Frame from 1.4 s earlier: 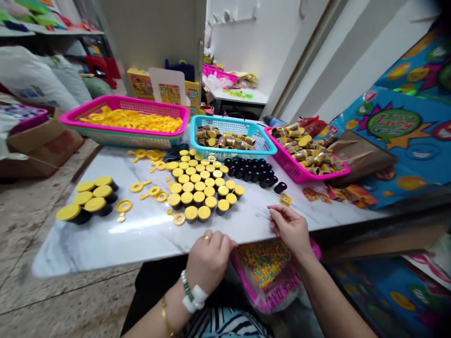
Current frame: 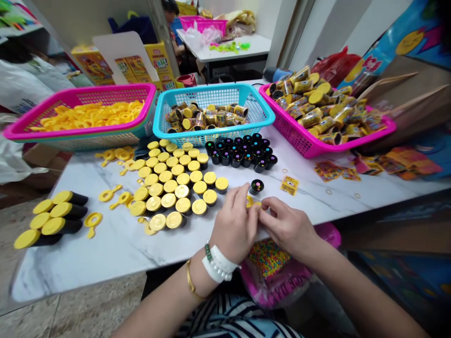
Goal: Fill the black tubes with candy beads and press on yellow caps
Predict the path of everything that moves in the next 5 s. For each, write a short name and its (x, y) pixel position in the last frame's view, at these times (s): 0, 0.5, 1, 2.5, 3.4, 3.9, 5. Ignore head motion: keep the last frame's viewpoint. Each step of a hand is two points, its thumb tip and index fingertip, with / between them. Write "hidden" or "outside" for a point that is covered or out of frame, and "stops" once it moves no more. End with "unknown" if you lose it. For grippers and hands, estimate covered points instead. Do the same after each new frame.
black tube: (256, 187) (259, 194) (257, 199) (259, 203) (230, 200) stops
yellow round cap: (250, 201) (274, 215) (263, 198) (263, 201) (232, 195) stops
yellow plastic ring with handle: (257, 205) hidden hidden hidden (235, 221) (269, 242) (249, 224)
left hand: (252, 208)/(252, 186) (259, 201)/(259, 189) (265, 206)/(260, 200) (266, 208)/(257, 203) (225, 241)/(226, 224) (255, 229)/(256, 211) (236, 220)/(239, 197)
right hand: (263, 218)/(252, 212) (272, 217)/(271, 216) (260, 194)/(268, 193) (257, 200)/(260, 196) (247, 200)/(249, 194) (266, 239)/(267, 243) (259, 175)/(255, 172)

